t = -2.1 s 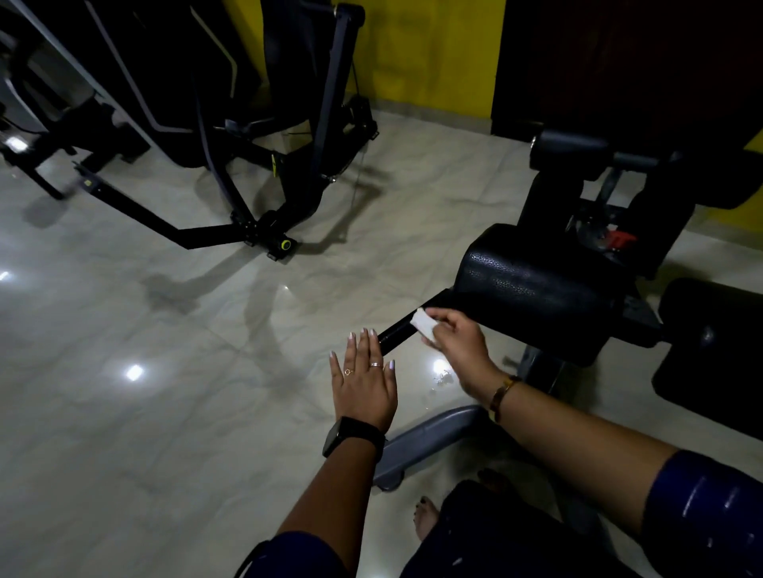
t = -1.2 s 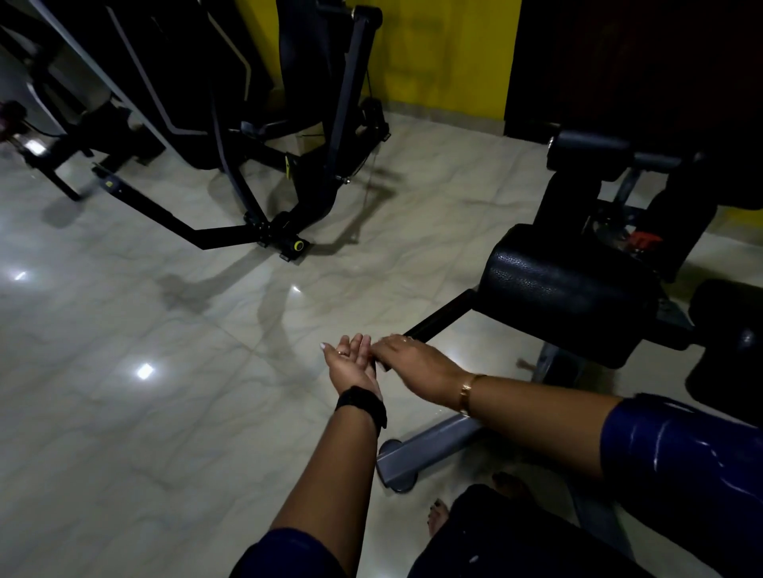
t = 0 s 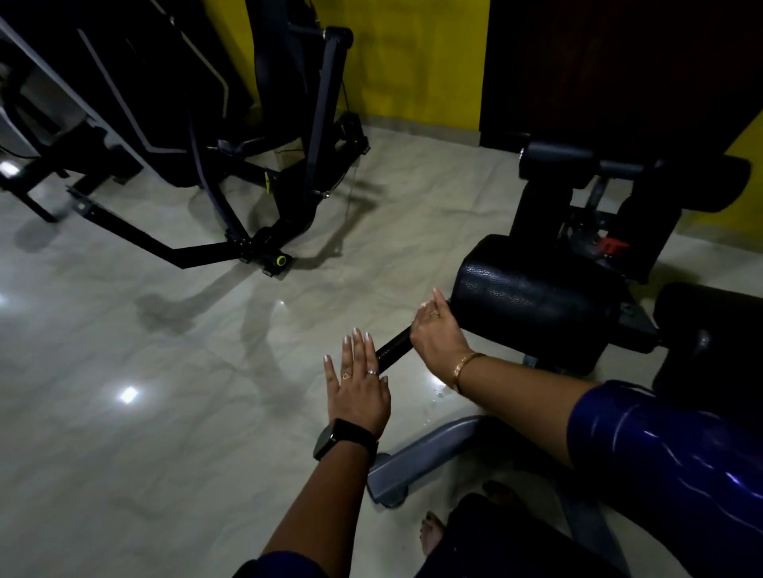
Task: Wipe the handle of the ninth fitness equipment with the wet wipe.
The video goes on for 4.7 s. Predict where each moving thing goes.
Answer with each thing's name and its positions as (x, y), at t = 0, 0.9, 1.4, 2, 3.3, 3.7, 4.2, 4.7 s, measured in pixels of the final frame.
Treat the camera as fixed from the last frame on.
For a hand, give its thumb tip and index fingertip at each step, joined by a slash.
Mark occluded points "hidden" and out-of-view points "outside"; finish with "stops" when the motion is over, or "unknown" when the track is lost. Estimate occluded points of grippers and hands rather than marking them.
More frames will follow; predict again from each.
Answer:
white folded wet wipe: hidden (352, 377) (348, 367) hidden (391, 332) (382, 341) (371, 352) (374, 350)
left hand: (380, 387)/(361, 340) (323, 358)/(342, 353) (302, 365)/(329, 364) (289, 373)/(329, 367) (375, 362)/(342, 331) (365, 366)/(337, 332) (363, 368)/(340, 334) (366, 365)/(347, 333)
right hand: (425, 322)/(426, 298) (382, 399)/(354, 384) (385, 384)/(355, 377) (356, 385)/(340, 382) (414, 339)/(394, 337) (368, 359)/(352, 341) (396, 388)/(373, 373) (407, 380)/(383, 372)

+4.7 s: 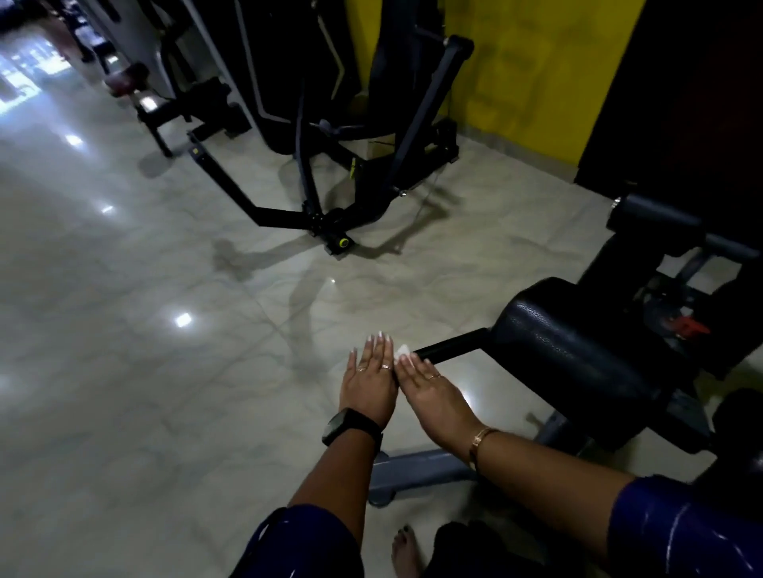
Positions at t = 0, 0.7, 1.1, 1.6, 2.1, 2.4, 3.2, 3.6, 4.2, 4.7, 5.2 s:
white folded wet wipe: (403, 352) (421, 336) (409, 346) (434, 335) (459, 334) (457, 337) (438, 356) (414, 350) (467, 331) (483, 322) (473, 339)
left hand: (391, 363)/(383, 328) (395, 371)/(396, 334) (381, 384)/(401, 344) (369, 380)/(403, 358) (417, 336)/(443, 322) (472, 328)/(511, 339) (491, 339)/(530, 354) (489, 337)/(522, 360) (491, 310)/(486, 341) (500, 301)/(490, 331) (486, 309)/(489, 340)
right hand: (425, 390)/(405, 375) (451, 378)/(429, 346) (416, 379)/(412, 339) (449, 366)/(442, 327) (445, 389)/(449, 339) (437, 358)/(454, 334) (387, 349)/(420, 342) (385, 334)/(411, 345) (445, 315)/(463, 333) (473, 307)/(482, 327) (457, 324)/(472, 342)

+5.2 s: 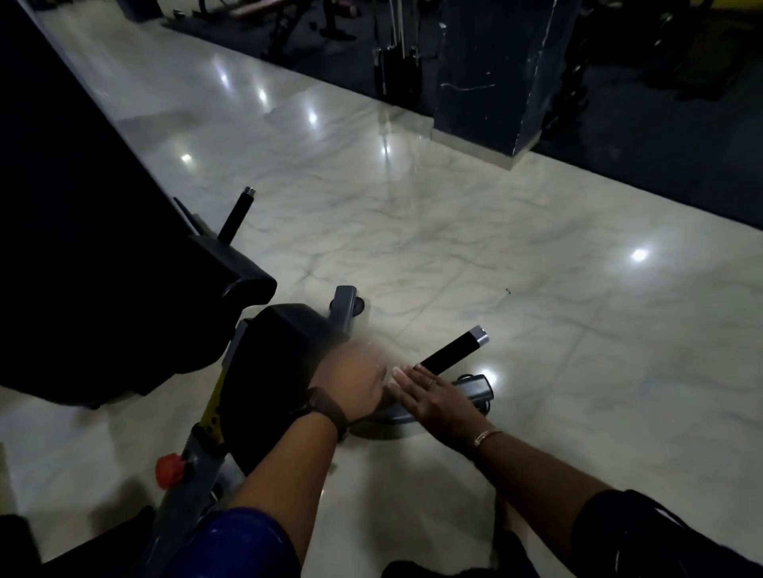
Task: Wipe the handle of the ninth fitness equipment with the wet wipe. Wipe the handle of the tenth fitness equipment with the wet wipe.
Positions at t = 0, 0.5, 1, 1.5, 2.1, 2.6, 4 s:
white folded wet wipe: (392, 379) (406, 366) (436, 347) (425, 358) (469, 322) (428, 350) (329, 232)
left hand: (379, 382)/(377, 373) (376, 384)/(375, 385) (380, 385)/(384, 383) (382, 384)/(386, 380) (380, 384)/(383, 380) (380, 385)/(380, 381) (289, 227)/(296, 234)
right hand: (410, 395)/(394, 382) (421, 384)/(405, 371) (461, 365)/(437, 346) (451, 370)/(429, 355) (499, 348)/(473, 326) (452, 383)/(427, 354) (338, 247)/(334, 215)

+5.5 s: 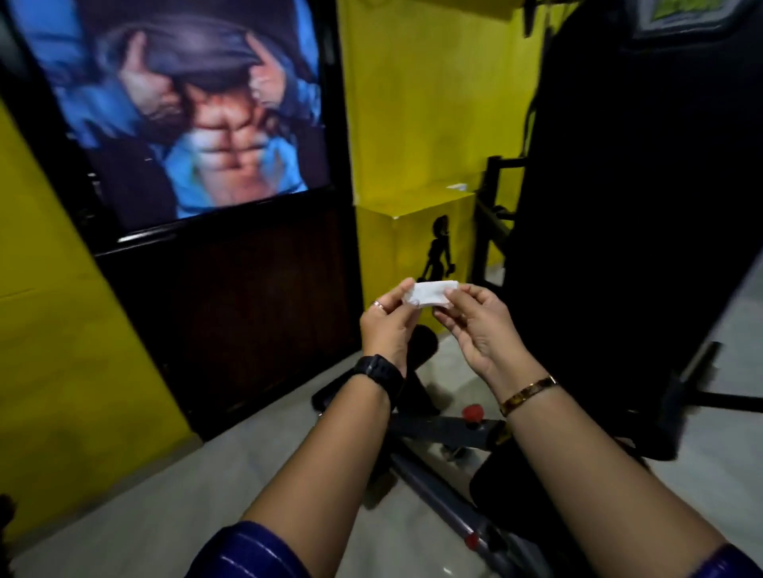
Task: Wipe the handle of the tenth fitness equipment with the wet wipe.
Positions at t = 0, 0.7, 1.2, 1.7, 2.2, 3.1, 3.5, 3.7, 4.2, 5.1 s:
white folded wet wipe: (432, 293) (72, 339) outside outside outside outside outside outside outside outside
left hand: (416, 304)/(412, 283) (51, 352)/(39, 332) outside outside outside outside outside outside outside outside
right hand: (445, 292)/(452, 288) (84, 347)/(86, 332) outside outside outside outside outside outside outside outside

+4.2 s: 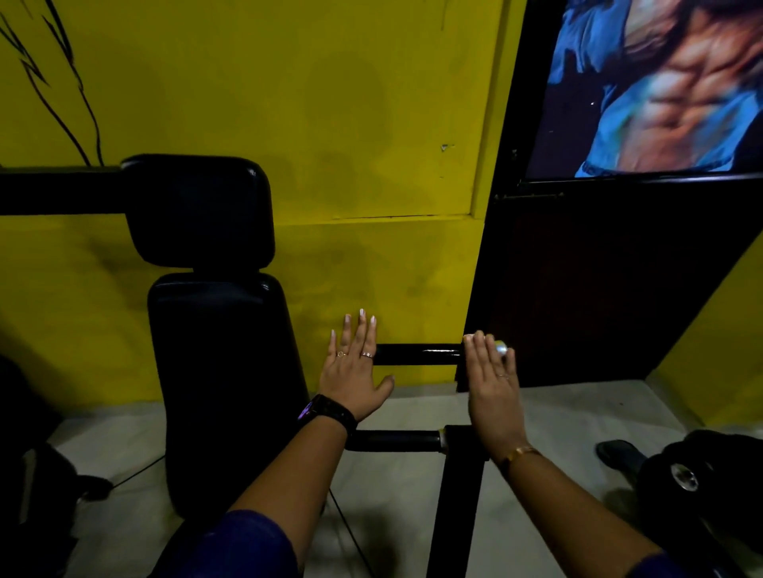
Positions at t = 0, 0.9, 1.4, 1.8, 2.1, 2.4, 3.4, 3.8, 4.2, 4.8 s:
white folded wet wipe: (471, 338) (457, 347) (492, 348) (503, 355) (496, 341) (502, 372) (502, 358) (493, 348) (484, 338) (421, 340)
left hand: (392, 370)/(372, 310) (394, 359)/(384, 320) (393, 358)/(385, 322) (393, 357)/(385, 319) (394, 357)/(386, 322) (398, 352)/(386, 321) (398, 351)/(386, 322) (398, 352)/(389, 321) (396, 356)/(388, 322) (393, 358)/(384, 323)
right hand: (496, 381)/(478, 338) (490, 400)/(461, 346) (513, 401)/(491, 349) (495, 368)/(502, 337) (491, 346)/(492, 328) (487, 366)/(507, 352) (477, 344)/(494, 348) (486, 328)/(480, 337) (502, 385)/(487, 336) (445, 379)/(423, 339)

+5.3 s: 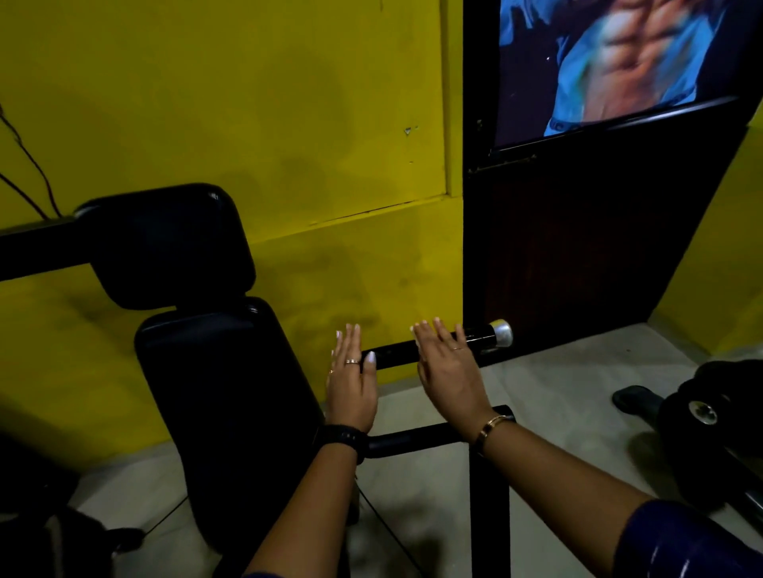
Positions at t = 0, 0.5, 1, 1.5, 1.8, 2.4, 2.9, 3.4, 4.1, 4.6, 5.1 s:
white folded wet wipe: (416, 329) (400, 336) (384, 342) (368, 349) (370, 379) (376, 437) (388, 432) (440, 414) (440, 422) (439, 428) (431, 418)
left hand: (372, 350)/(355, 324) (292, 373)/(342, 365) (286, 377)/(339, 370) (297, 373)/(339, 365) (363, 371)/(355, 339) (355, 399)/(352, 347) (357, 395)/(354, 350) stops
right hand: (423, 359)/(419, 327) (352, 415)/(329, 397) (367, 406)/(342, 393) (393, 388)/(359, 355) (399, 448)/(363, 426) (406, 467)/(382, 447) (415, 466)/(392, 440) (460, 446)/(449, 424) (419, 482)/(398, 435) (474, 460)/(443, 428) (454, 455)/(437, 424)

